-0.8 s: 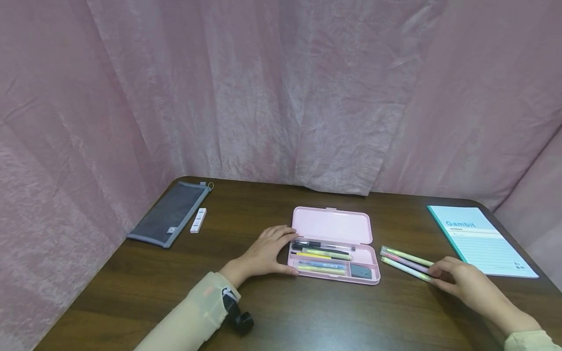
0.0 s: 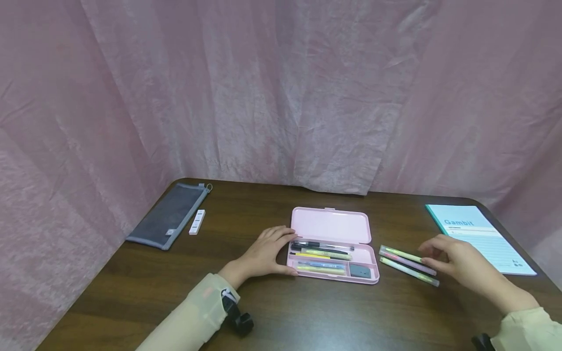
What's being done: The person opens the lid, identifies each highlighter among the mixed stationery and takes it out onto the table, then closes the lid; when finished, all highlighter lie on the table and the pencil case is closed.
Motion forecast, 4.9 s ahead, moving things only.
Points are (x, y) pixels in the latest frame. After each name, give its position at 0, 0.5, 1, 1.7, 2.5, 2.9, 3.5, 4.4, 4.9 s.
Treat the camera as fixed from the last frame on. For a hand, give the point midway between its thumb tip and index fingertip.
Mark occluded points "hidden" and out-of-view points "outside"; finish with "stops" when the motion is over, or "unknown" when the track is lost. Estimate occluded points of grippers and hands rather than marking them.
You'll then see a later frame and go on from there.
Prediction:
yellow-green highlighter: (325, 253) (325, 253) (325, 253) (325, 253) (329, 253) (326, 253) (328, 253) (346, 241) (364, 233)
right hand: (417, 256) (390, 243) (368, 241) (346, 254) (342, 257) (342, 259) (345, 257) (365, 245) (381, 239)

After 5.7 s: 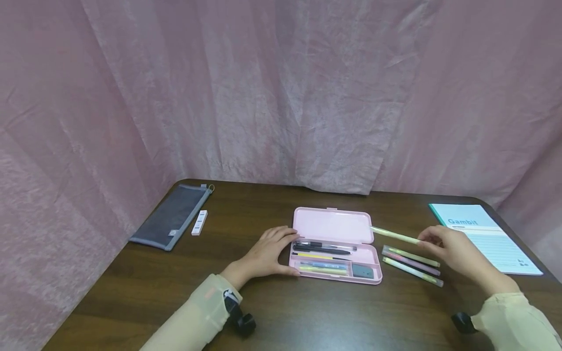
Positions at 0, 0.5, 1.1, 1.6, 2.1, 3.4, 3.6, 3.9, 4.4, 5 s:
yellow-green highlighter: (400, 237) (408, 244) (410, 249) stops
right hand: (413, 242) (422, 249) (425, 256) (425, 255) (426, 245) (375, 247) (366, 251) (350, 262) (339, 270) (336, 275)

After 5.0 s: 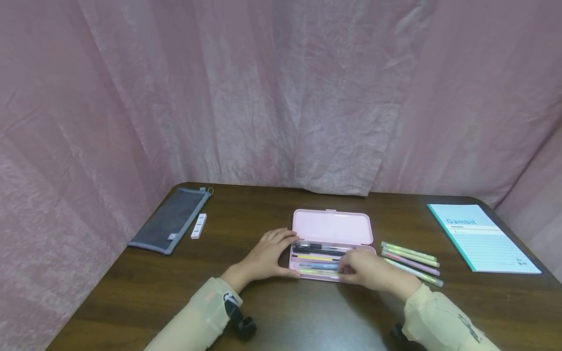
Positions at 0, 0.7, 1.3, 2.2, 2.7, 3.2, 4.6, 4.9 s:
light green highlighter: (323, 272) (323, 272) (329, 267) (357, 249) (381, 247) (404, 258) (413, 277) (413, 277)
right hand: (336, 276) (337, 274) (343, 269) (377, 254) (397, 254) (416, 265) (427, 285) (426, 277)

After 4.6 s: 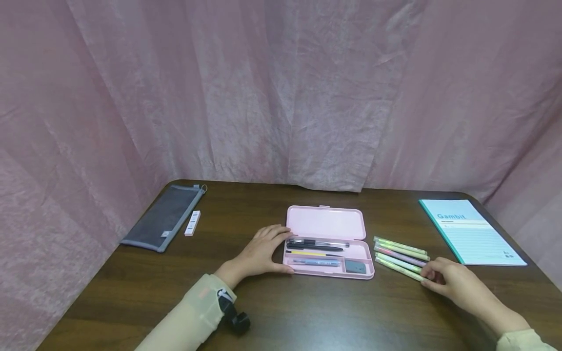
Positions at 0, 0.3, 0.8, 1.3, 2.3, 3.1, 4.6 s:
blue highlighter: (316, 262) (316, 262) (316, 262) (316, 262) (316, 262) (316, 263) (346, 250)
right hand: (418, 278) (417, 271) (405, 250) (380, 243) (332, 260) (323, 265) (359, 256)

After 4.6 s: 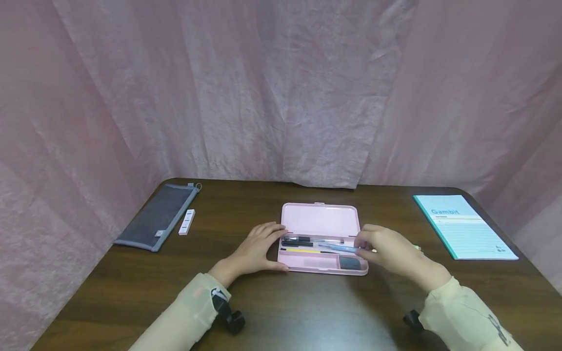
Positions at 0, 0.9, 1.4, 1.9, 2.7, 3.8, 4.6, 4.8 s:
blue highlighter: (340, 248) (380, 254) (393, 266) (396, 273) stops
right hand: (353, 253) (391, 261) (405, 273) (408, 281) (408, 277) (364, 229) (353, 226) (356, 223)

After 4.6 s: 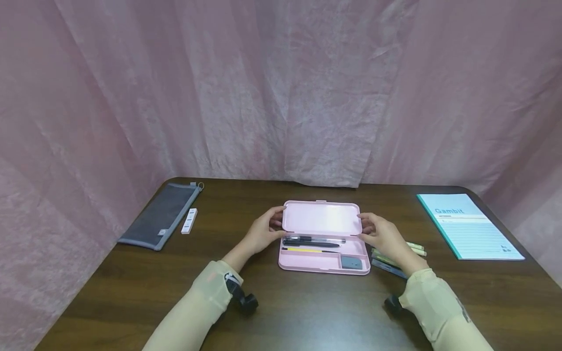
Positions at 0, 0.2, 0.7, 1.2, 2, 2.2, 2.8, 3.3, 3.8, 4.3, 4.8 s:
pink pencil case: (323, 238) (323, 237) (324, 237) (324, 236) (324, 241) (323, 242) (323, 246) (323, 249) stops
left hand: (285, 220) (284, 219) (282, 219) (282, 222) (283, 225) (283, 226) (283, 227) (285, 231) (287, 241) (296, 242) (297, 245)
right hand: (355, 225) (357, 223) (359, 224) (359, 223) (364, 218) (364, 215) (361, 221) (360, 229) (358, 240) (352, 250) (347, 250)

